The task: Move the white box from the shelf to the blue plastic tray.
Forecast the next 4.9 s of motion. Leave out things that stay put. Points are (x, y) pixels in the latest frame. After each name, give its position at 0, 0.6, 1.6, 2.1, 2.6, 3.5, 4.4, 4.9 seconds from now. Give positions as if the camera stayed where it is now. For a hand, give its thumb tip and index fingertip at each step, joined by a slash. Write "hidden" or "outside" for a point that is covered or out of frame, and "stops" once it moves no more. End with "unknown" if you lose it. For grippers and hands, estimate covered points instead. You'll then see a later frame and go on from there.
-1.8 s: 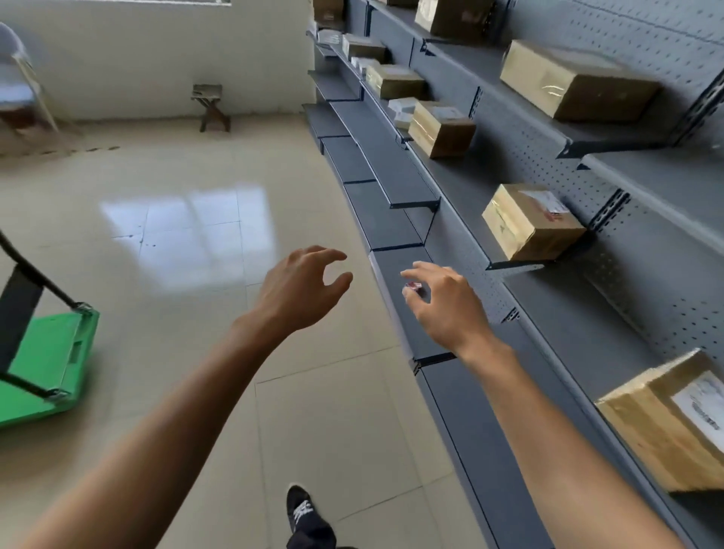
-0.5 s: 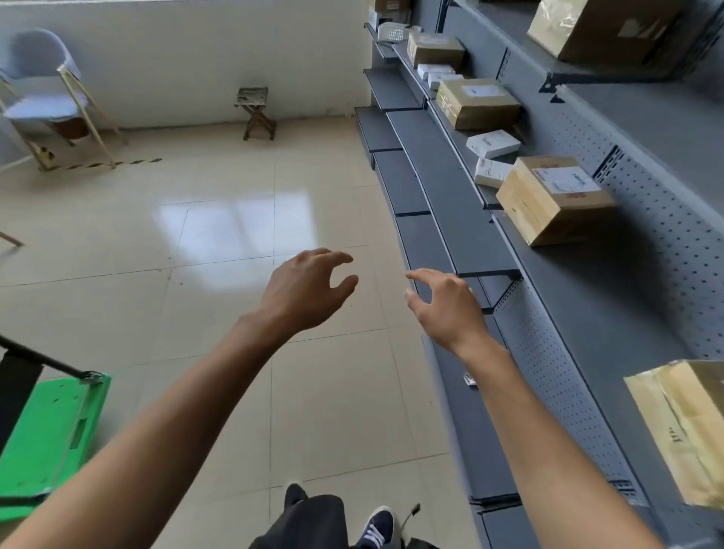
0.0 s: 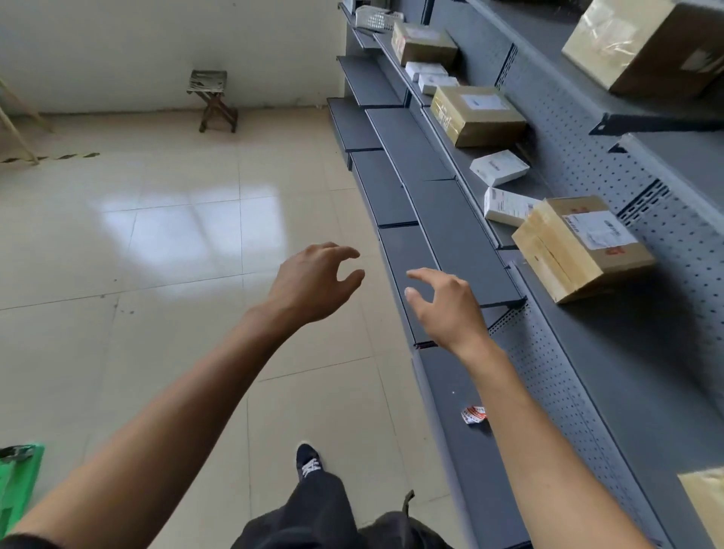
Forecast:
small white box with barcode label: (499, 168) (499, 168) (499, 168) (499, 168) (499, 168) (488, 170) (475, 170) (467, 166)
small white box with barcode label: (510, 206) (510, 206) (510, 206) (510, 206) (517, 205) (507, 200) (500, 206) (483, 201)
left hand: (360, 268)/(357, 252) (370, 199)/(369, 192) (467, 153)/(468, 152) (477, 162)/(491, 157) (466, 170)/(484, 164) (471, 176)/(486, 165) (451, 175)/(470, 166) (438, 171)/(461, 161)
right hand: (410, 289)/(409, 274) (413, 216)/(414, 210) (486, 192)/(491, 192) (484, 193)/(503, 189) (479, 200)/(497, 195) (476, 188)/(487, 194) (466, 198)/(483, 199) (453, 193)/(469, 195)

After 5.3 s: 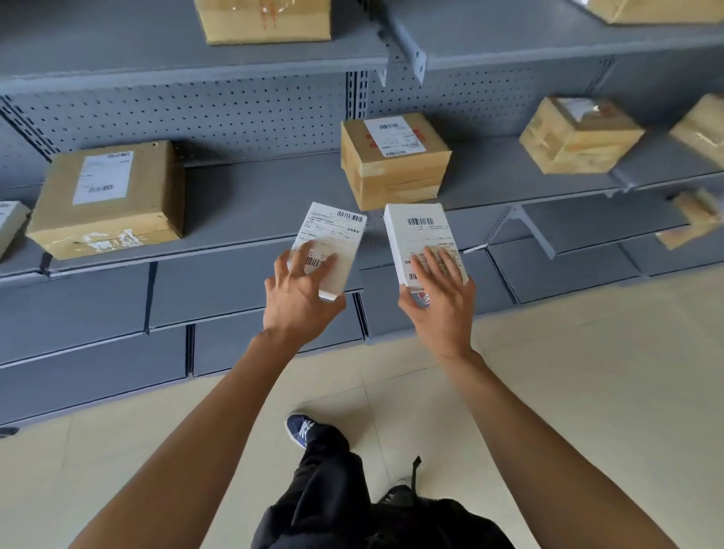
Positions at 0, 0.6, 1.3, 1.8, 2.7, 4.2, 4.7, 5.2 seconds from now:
small white box with barcode label: (328, 247) (523, 228) (635, 165) outside outside outside outside outside
small white box with barcode label: (424, 246) (662, 262) outside outside outside outside outside outside
left hand: (341, 299)/(334, 257) (533, 298)/(530, 246) (626, 220)/(644, 173) (719, 236)/outside outside outside outside outside
right hand: (405, 285)/(414, 261) (631, 312)/(656, 285) outside outside outside outside outside outside

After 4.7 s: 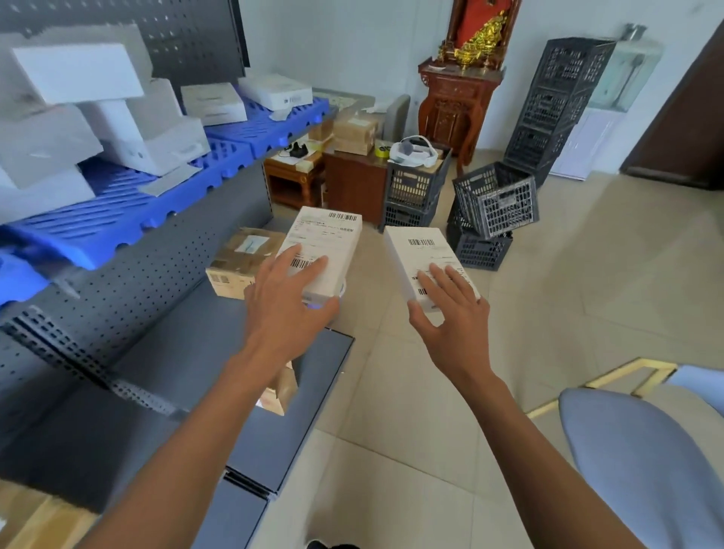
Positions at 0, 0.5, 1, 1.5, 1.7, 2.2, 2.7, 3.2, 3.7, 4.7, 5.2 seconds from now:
small white box with barcode label: (319, 251) (342, 145) (324, 89) (244, 82) (218, 82) (215, 82) (216, 87) (216, 87) (216, 87) hidden hidden
small white box with barcode label: (429, 266) (422, 178) (382, 119) (307, 87) (278, 80) (250, 88) (246, 86) (246, 86) (246, 86) hidden hidden
left hand: (338, 295)/(322, 259) (363, 175)/(343, 148) (351, 114)/(325, 90) (278, 100)/(251, 79) (253, 94)/(223, 75) (257, 85)/(216, 70) (271, 101)/(251, 86) (288, 139)/(272, 132) (273, 297)/(240, 294) unknown
right hand: (413, 302)/(419, 276) (417, 197)/(420, 177) (396, 130)/(390, 114) (331, 93)/(321, 79) (308, 86)/(297, 72) (287, 84)/(276, 72) (299, 103)/(286, 75) (307, 126)/(294, 112) (283, 252)/(256, 247) unknown

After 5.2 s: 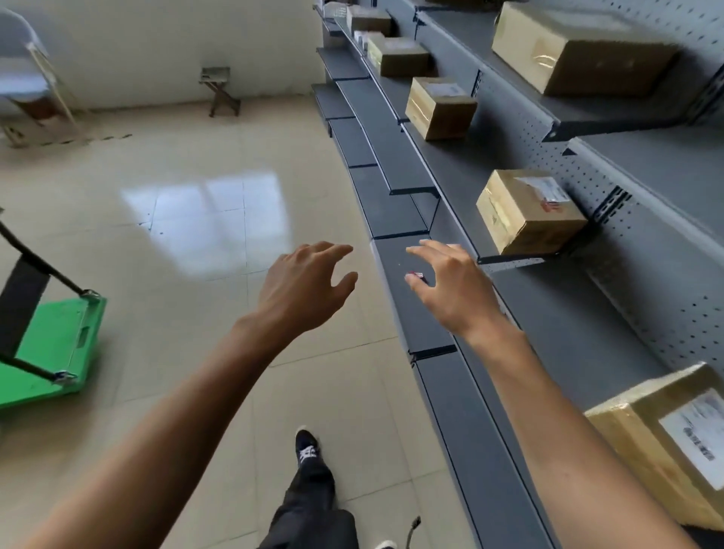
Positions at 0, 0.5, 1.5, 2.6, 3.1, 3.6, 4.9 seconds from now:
left hand: (354, 271)/(350, 242) (294, 163)/(293, 146) (311, 69)/(308, 63) (289, 39)/(288, 37) (302, 15)/(300, 15) (298, 14)/(298, 14) (351, 27)/(356, 29)
right hand: (411, 275)/(411, 248) (339, 169)/(341, 153) (340, 75)/(339, 66) (312, 43)/(312, 41) (321, 19)/(321, 18) (318, 19)/(320, 19) (358, 39)/(368, 36)

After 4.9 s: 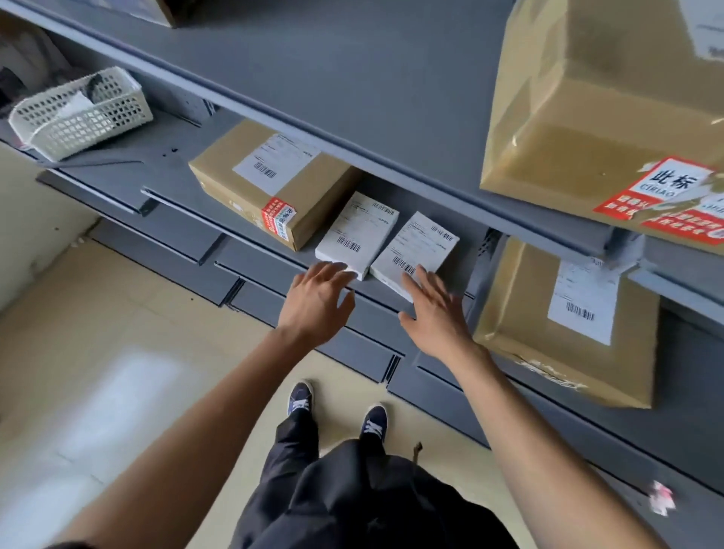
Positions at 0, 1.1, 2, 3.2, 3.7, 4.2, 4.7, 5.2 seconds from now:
small white box with barcode label: (356, 233) (351, 239) (352, 257) outside outside outside hidden hidden
small white box with barcode label: (415, 254) (408, 268) (411, 305) outside outside hidden hidden hidden
left hand: (352, 292)/(354, 273) (349, 289)/(354, 243) (339, 302)/(348, 270) outside outside outside unknown
right hand: (403, 310)/(406, 272) (362, 293)/(388, 261) (363, 328)/(389, 303) outside outside unknown

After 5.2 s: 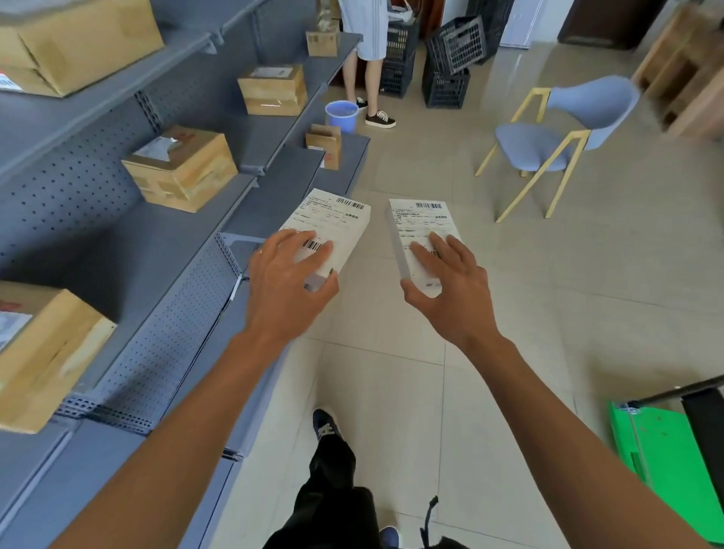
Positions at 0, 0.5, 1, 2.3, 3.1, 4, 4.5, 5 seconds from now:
small white box with barcode label: (325, 233) (332, 132) (354, 96) (382, 7) outside outside outside outside
small white box with barcode label: (425, 242) (406, 136) (408, 103) (424, 13) outside outside outside outside
left hand: (330, 272)/(326, 249) (334, 159)/(332, 145) (354, 120)/(352, 108) (383, 21)/(382, 16) outside outside outside outside
right hand: (404, 284)/(416, 249) (388, 167)/(400, 146) (394, 128)/(404, 110) (413, 26)/(420, 22) outside outside outside outside

